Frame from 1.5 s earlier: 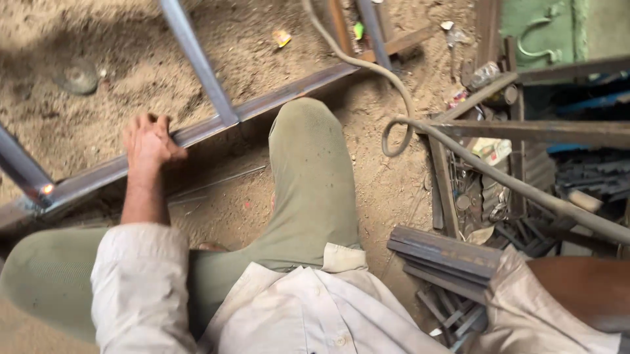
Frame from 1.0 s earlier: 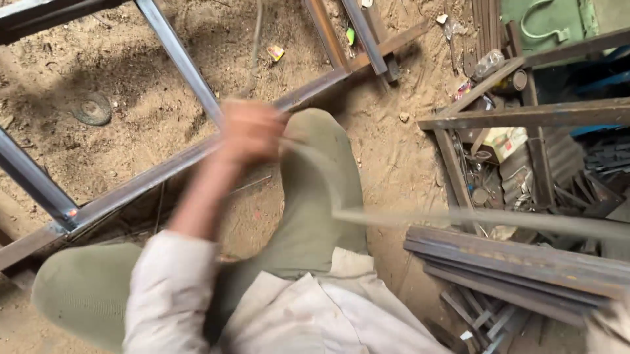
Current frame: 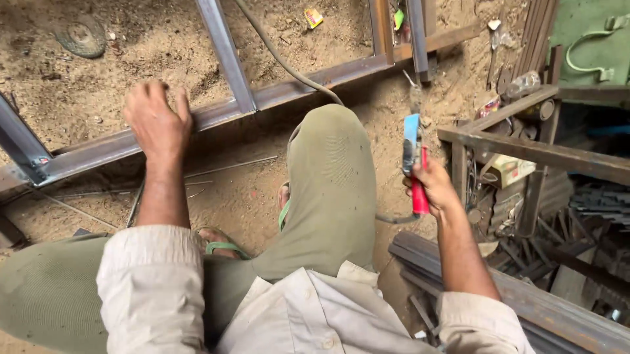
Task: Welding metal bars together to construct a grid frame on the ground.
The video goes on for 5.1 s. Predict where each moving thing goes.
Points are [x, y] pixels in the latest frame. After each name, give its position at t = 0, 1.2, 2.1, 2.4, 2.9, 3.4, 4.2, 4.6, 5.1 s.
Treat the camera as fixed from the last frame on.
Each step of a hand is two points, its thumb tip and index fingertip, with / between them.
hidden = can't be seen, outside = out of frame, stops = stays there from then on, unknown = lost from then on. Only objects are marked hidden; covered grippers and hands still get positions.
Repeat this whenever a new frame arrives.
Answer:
red and blue electrode holder: [416, 162] [408, 110] stops
grey welding cable: [295, 75] [286, 72] [283, 68] [284, 71] stops
left hand: [177, 91]/[165, 92] [181, 112]/[173, 119] stops
right hand: [413, 164]/[409, 161] [410, 113]/[411, 114] [406, 110]/[406, 111] [409, 113]/[416, 110] [409, 116]/[421, 111] [406, 115]/[410, 113] [406, 116]/[413, 111] [404, 114]/[414, 109] [410, 111]/[421, 110]

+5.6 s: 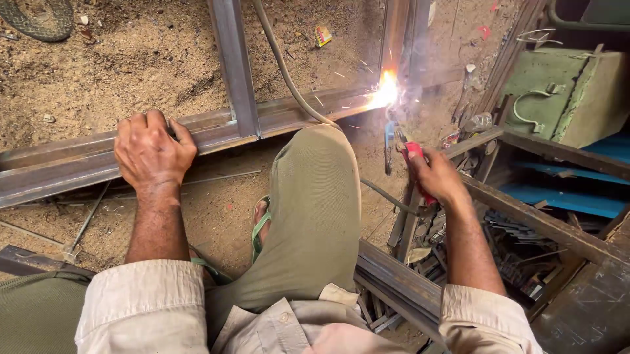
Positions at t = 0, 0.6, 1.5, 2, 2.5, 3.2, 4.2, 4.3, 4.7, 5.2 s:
red and blue electrode holder: [408, 148] [410, 144] [425, 173] [592, 300] hidden hidden hidden hidden hidden hidden
grey welding cable: [293, 90] [298, 91] [322, 100] [371, 182] hidden hidden hidden hidden hidden hidden
left hand: [172, 122]/[158, 128] [171, 120]/[158, 125] [175, 122]/[163, 122] [194, 204]/[151, 187] outside outside unknown
right hand: [412, 154]/[414, 154] [415, 150]/[419, 152] [436, 178]/[422, 169] outside/[539, 283] unknown

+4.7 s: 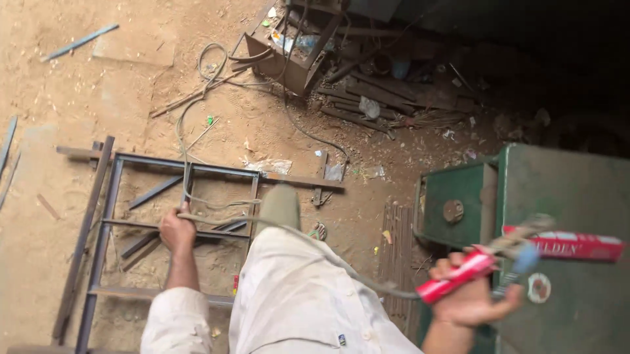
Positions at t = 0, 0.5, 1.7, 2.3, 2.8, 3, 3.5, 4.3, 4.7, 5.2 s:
red and blue electrode holder: [487, 261] [480, 142] [442, 68] [441, 76] [440, 81] stops
grey welding cable: [251, 219] [196, 111] [199, 30] [198, 30] [198, 30] [199, 27] stops
left hand: [190, 206]/[189, 215] [254, 110]/[253, 105] outside outside outside stops
right hand: [523, 291]/[478, 260] [496, 159]/[458, 143] [446, 67]/[428, 78] [444, 75]/[425, 86] [445, 82]/[425, 89] stops

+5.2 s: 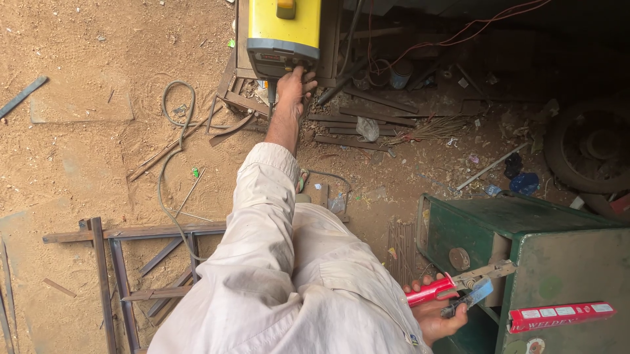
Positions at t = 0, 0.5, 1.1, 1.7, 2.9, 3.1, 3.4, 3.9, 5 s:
red and blue electrode holder: [459, 282] [458, 284] [458, 285] [457, 289] [467, 248] [446, 263] [391, 347] outside outside
grey welding cable: [170, 216] [171, 216] [171, 214] [171, 214] [368, 282] [347, 287] [335, 350] outside hidden
left hand: [300, 65]/[306, 69] [300, 65]/[306, 69] [300, 64]/[306, 68] [298, 65]/[306, 70] [328, 323]/[329, 327] outside outside outside outside
right hand: [466, 305]/[440, 275] [466, 305]/[440, 276] [466, 308]/[439, 278] [464, 312]/[438, 280] [489, 256]/[470, 243] [464, 266]/[448, 260] [398, 352]/[385, 343] outside outside

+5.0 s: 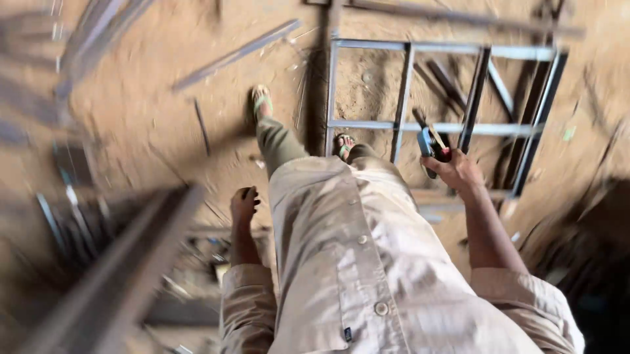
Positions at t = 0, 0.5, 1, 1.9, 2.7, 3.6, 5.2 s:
red and blue electrode holder: [433, 146] [348, 178] [350, 163] [328, 112] [331, 119] [356, 130] hidden
grey welding cable: hidden [428, 126] [378, 125] [351, 129] [355, 126] [363, 133] hidden
thin welding rod: hidden hidden hidden hidden hidden [358, 105] [341, 72]
left hand: [252, 187]/[252, 188] [194, 47]/[188, 45] [243, 55]/[243, 47] [298, 63]/[301, 57] [308, 62]/[303, 59] [344, 98]/[341, 99] [353, 92]/[352, 93]
right hand: [425, 165]/[443, 168] [340, 189]/[337, 193] [321, 165]/[344, 176] [295, 108]/[293, 118] [296, 120]/[293, 126] [321, 126]/[329, 140] unknown

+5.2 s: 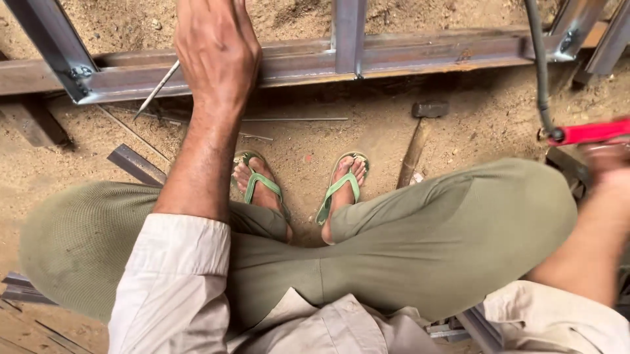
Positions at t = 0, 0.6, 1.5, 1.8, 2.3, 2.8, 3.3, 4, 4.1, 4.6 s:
wooden-handled hammer: [418, 138] [420, 133] [375, 87] [411, 171] [525, 233] [476, 186] [354, 99] [457, 74] outside [502, 105]
thin welding rod: [169, 75] [180, 66] [165, 78] [184, 66] [176, 72] [183, 73] [188, 70] [204, 55] [206, 54] [189, 61]
steel grid frame: [346, 41] [346, 41] [346, 41] [346, 41] [346, 41] [346, 41] outside [328, 20] [333, 27] [339, 45]
left hand: [229, 4]/[231, 4] [227, 22]/[220, 17] [220, 24]/[217, 20] [224, 17]/[215, 8] [223, 19]/[211, 4] [231, 16]/outside [228, 26]/outside [237, 30]/[224, 29] [241, 31]/[226, 32] [234, 29]/[222, 28]

